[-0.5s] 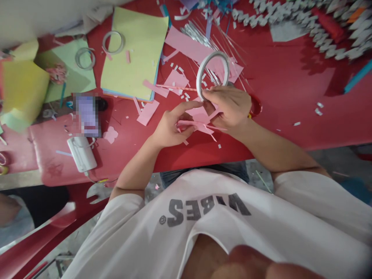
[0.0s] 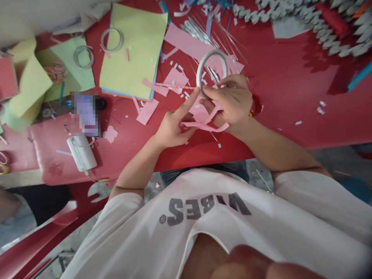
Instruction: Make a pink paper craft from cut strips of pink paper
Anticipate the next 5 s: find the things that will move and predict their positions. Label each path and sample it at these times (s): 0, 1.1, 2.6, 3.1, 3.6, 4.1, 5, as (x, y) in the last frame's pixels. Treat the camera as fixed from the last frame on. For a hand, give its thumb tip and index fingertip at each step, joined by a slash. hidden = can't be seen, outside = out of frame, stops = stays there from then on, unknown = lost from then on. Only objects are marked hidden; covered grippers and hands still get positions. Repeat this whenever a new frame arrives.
white tape roll: (212, 74) (208, 96) (213, 79) (209, 83) stops
woven pink paper strip craft: (198, 124) (182, 100) (171, 97) (172, 91) (172, 92) (173, 94) (182, 99)
left hand: (197, 129)/(193, 93) (190, 117)/(188, 114) (185, 104)/(183, 102) (183, 99)/(184, 98) (177, 97)/(183, 103) (181, 99)/(184, 102) (192, 107)/(188, 111)
right hand: (202, 107)/(201, 90) (197, 110)/(198, 109) (206, 91)/(206, 90) (204, 92)/(205, 99) (193, 102)/(195, 108) (190, 106)/(194, 112) (203, 94)/(204, 76)

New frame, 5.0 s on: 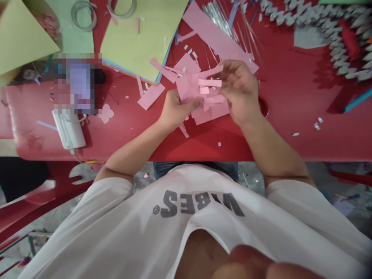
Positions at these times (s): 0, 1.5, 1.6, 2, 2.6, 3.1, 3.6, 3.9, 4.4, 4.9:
right hand: (220, 86)/(223, 66) (199, 101)/(211, 82) (199, 101)/(212, 83) (201, 99)/(213, 82) (200, 99)/(215, 83) (202, 97)/(217, 81) (201, 98)/(217, 81) (208, 98)/(224, 78) (205, 102)/(219, 84) (209, 103)/(224, 85)

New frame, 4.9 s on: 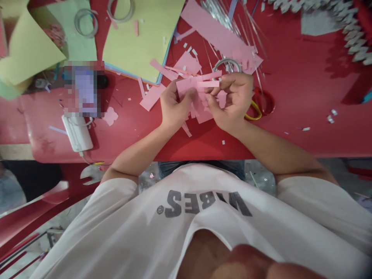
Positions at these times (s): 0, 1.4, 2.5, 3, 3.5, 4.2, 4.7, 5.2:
woven pink paper strip craft: (193, 86) (194, 86) (183, 79) (187, 79) stops
left hand: (195, 88)/(190, 87) (196, 90)/(184, 72) (178, 83)/(164, 69) (192, 89)/(174, 69) (192, 90)/(176, 69) (194, 94)/(178, 74) (194, 89)/(178, 74) (194, 95)/(179, 75)
right hand: (210, 100)/(225, 80) (210, 98)/(220, 79) (198, 103)/(199, 105) (204, 96)/(204, 99) (207, 96)/(212, 84) (206, 95)/(215, 79) (206, 101)/(207, 95) (203, 105)/(203, 102)

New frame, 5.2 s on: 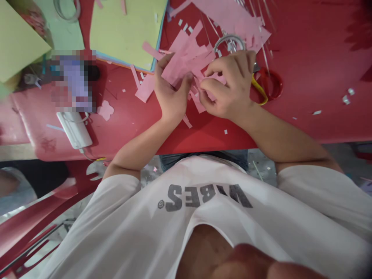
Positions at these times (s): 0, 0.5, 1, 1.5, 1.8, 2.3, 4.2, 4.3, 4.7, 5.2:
woven pink paper strip craft: (186, 62) (185, 62) (185, 62) (186, 66) (188, 68) (190, 69) (190, 73) (190, 74) (190, 72) (187, 70)
left hand: (192, 79)/(174, 57) (192, 75)/(172, 57) (192, 76)/(173, 57) (192, 74)/(175, 58) (195, 79)/(178, 57) (191, 87)/(184, 57) (195, 81)/(176, 49) (194, 81)/(177, 50) (190, 85)/(180, 50) (193, 83)/(175, 45)
right hand: (203, 91)/(202, 88) (202, 90)/(199, 87) (200, 92)/(198, 90) (201, 89)/(200, 81) (203, 79)/(208, 73) (205, 78)/(213, 71) (203, 80)/(220, 54) (204, 80)/(220, 54) (208, 84)/(222, 52) (211, 83)/(227, 46)

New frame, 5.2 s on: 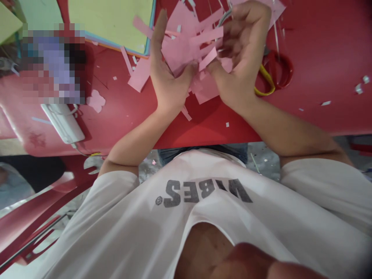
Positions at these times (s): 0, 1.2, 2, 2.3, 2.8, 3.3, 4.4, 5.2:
woven pink paper strip craft: (186, 50) (191, 45) (210, 88) (213, 93) (211, 89) (209, 93) (202, 92) (203, 91)
left hand: (193, 68)/(171, 16) (198, 79)/(165, 12) (212, 109)/(210, 28) (210, 119)/(221, 40) (207, 114)/(221, 55) (207, 113)/(221, 49) (213, 97)/(220, 33) (220, 95)/(218, 38)
right hand: (214, 67)/(235, 18) (209, 65)/(233, 28) (251, 33)/outside (231, 53)/(240, 31) (227, 59)/(224, 48) (223, 59)/(244, 64) unknown

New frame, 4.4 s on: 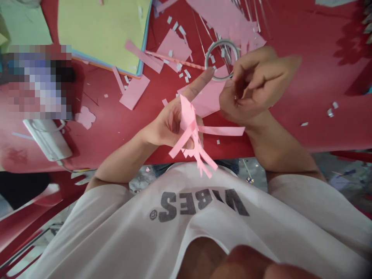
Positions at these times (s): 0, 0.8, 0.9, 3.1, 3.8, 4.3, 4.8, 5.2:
woven pink paper strip craft: (191, 129) (193, 124) (192, 123) (165, 74) (171, 84) (168, 79) (165, 74) (167, 75)
left hand: (198, 149)/(208, 71) (206, 140)/(207, 72) (207, 139)/(206, 71) (174, 101)/(130, 43) (187, 101)/(122, 58) unknown

